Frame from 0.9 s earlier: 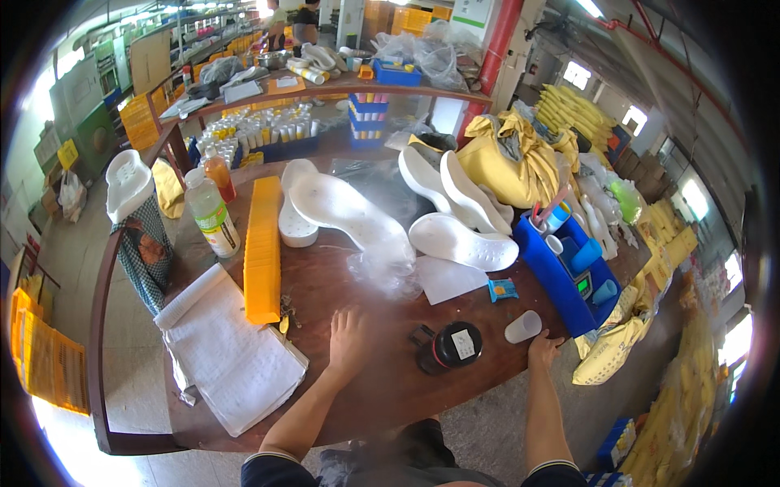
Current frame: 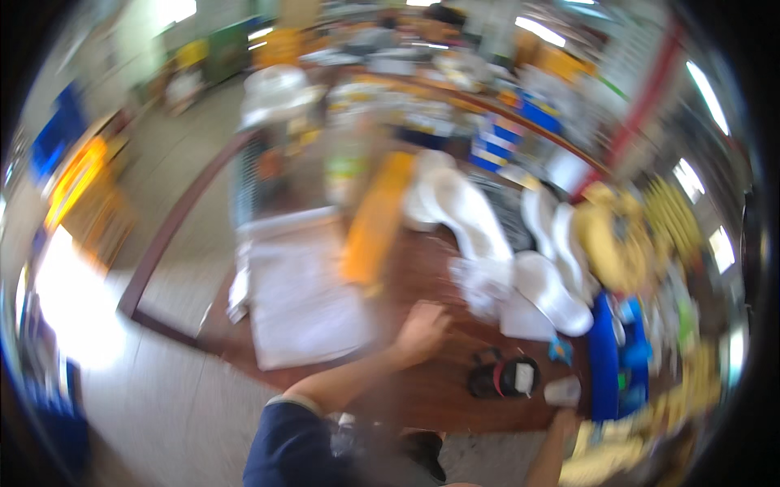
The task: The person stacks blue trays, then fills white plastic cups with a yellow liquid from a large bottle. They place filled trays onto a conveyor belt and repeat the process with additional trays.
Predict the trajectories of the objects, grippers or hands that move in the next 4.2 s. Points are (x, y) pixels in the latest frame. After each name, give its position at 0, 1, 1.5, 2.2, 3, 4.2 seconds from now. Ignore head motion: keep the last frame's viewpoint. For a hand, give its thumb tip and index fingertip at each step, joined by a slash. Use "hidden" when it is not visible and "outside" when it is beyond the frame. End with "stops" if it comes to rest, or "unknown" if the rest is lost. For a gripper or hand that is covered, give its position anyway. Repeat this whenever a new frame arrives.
right hand: (577, 395)/(589, 409) (582, 402)/(586, 417) stops

